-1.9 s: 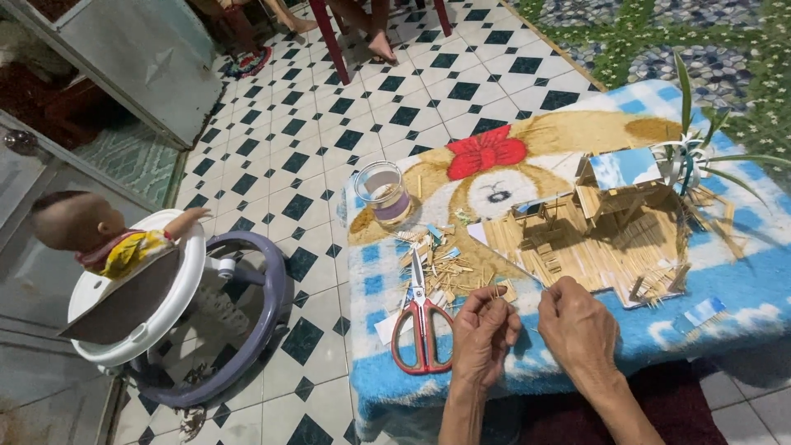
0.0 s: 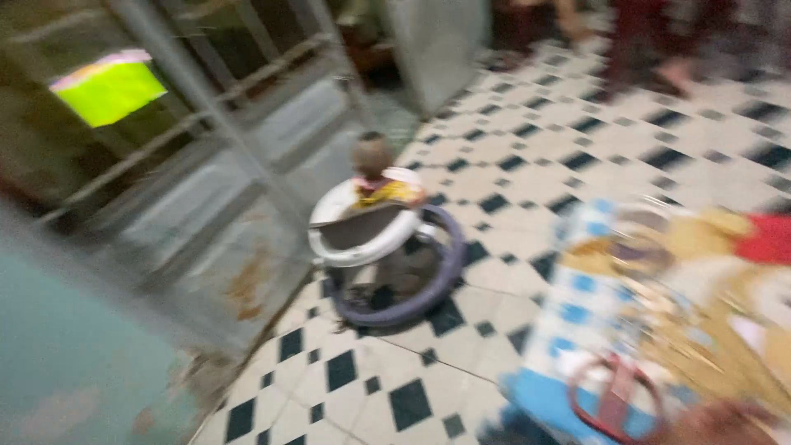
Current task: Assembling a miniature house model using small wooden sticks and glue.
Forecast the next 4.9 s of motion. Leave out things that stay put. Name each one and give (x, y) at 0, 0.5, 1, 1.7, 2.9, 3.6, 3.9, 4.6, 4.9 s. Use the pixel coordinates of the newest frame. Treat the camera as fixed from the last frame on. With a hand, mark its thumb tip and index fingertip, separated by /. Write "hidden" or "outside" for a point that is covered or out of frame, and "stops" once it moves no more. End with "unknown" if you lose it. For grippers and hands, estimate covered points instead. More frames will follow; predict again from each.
left hand: outside/(781, 426) (765, 413)/(771, 397) stops

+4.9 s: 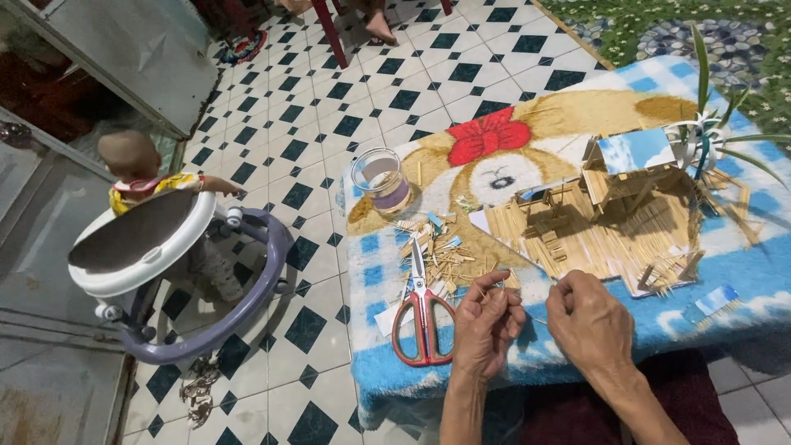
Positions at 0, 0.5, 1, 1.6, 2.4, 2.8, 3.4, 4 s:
thin wooden stick: (550, 276) (550, 275) (519, 304) (491, 298) stops
left hand: (506, 293)/(507, 274) (507, 292)/(508, 274) (518, 296)/(524, 284) (515, 295)/(511, 299) (512, 295)/(507, 299) stops
right hand: (558, 291)/(564, 302) (558, 293)/(565, 306) (538, 318)/(541, 324) (555, 305)/(574, 295) (551, 283)/(574, 281) (552, 280)/(572, 281) stops

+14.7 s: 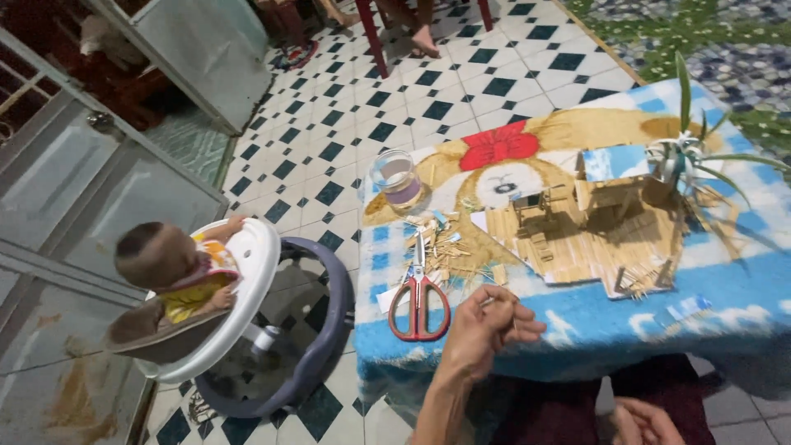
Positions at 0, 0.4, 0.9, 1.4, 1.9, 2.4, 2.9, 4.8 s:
thin wooden stick: (497, 298) (576, 396) (576, 404) (575, 419) (579, 421) (579, 420) (591, 406) (620, 408)
left hand: (514, 301)/(513, 304) (573, 403)/(574, 403) (573, 400)/(580, 407) (563, 419)/(568, 417) (561, 418)/(565, 416) (564, 416)/(573, 416) (530, 380)/(543, 371) (598, 349)/(603, 335)
right hand: (619, 407)/(616, 400) (590, 378)/(580, 362) (584, 405)/(573, 407) (580, 421)/(576, 428) (599, 426)/(592, 434) (586, 435)/(577, 428) (618, 422)/(607, 425) (645, 415)/(641, 411)

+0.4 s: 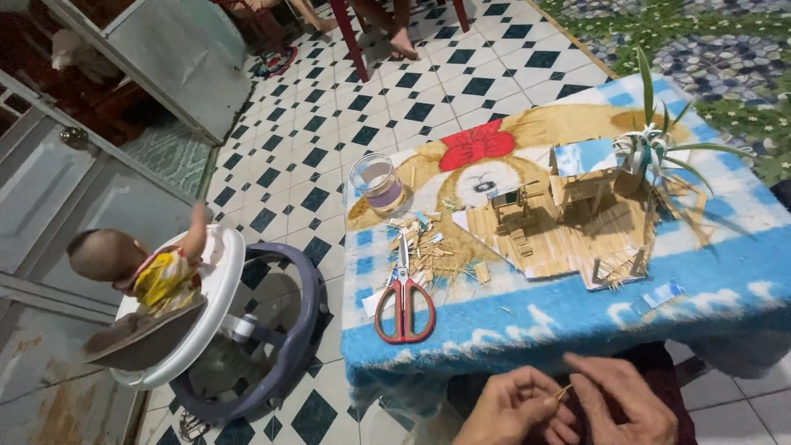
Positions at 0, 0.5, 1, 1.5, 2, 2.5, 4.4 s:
thin wooden stick: (564, 392) (564, 400) (566, 414) (570, 415) (569, 414) (581, 400) (609, 400)
left hand: (561, 399)/(563, 399) (562, 396)/(568, 402) (554, 415)/(559, 412) (552, 414)/(556, 412) (555, 412)/(564, 411) (518, 378)/(531, 368) (583, 344)/(586, 329)
right hand: (576, 373)/(565, 358) (572, 400)/(562, 402) (571, 416)/(568, 422) (589, 419)/(583, 428) (577, 429)/(569, 422) (608, 414)/(598, 417) (633, 405)/(630, 402)

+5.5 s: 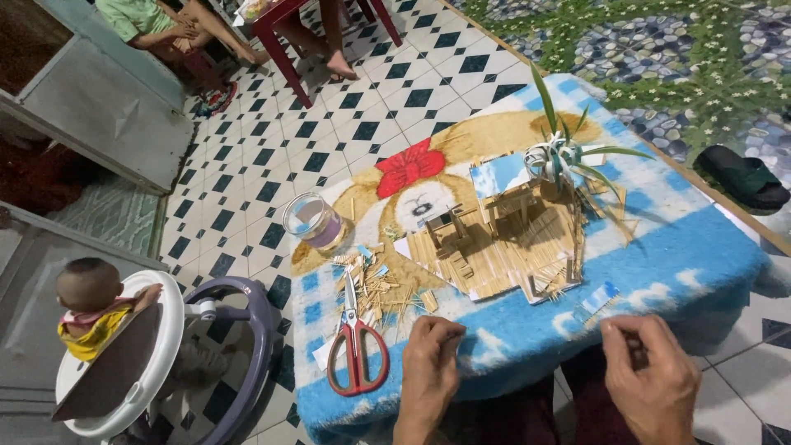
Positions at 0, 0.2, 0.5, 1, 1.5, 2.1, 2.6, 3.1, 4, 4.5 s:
thin wooden stick: (586, 310) (576, 304) (573, 304) (573, 302) (569, 296) (570, 293) (586, 305) (608, 344) (420, 333) hidden
small narrow panel of wooden sticks: (550, 273) (550, 273) (550, 273) (550, 273) (550, 273) (548, 272) (543, 270) (467, 282) (380, 350) (426, 343)
left hand: (457, 337)/(465, 330) (458, 335)/(464, 325) (463, 329)/(472, 315) (468, 327)/(476, 312) (484, 304)/(499, 281) (514, 270)/(525, 267) (522, 267)/(517, 265) (450, 303)/(448, 304) (358, 380)/(355, 379) (408, 372)/(405, 373)
right hand: (609, 326)/(611, 331) (597, 319)/(600, 324) (593, 321)/(597, 327) (590, 316)/(594, 321) (587, 306)/(589, 312) (584, 302)/(585, 307) (605, 318)/(604, 321) (621, 354)/(620, 358) (435, 331)/(437, 335) unknown

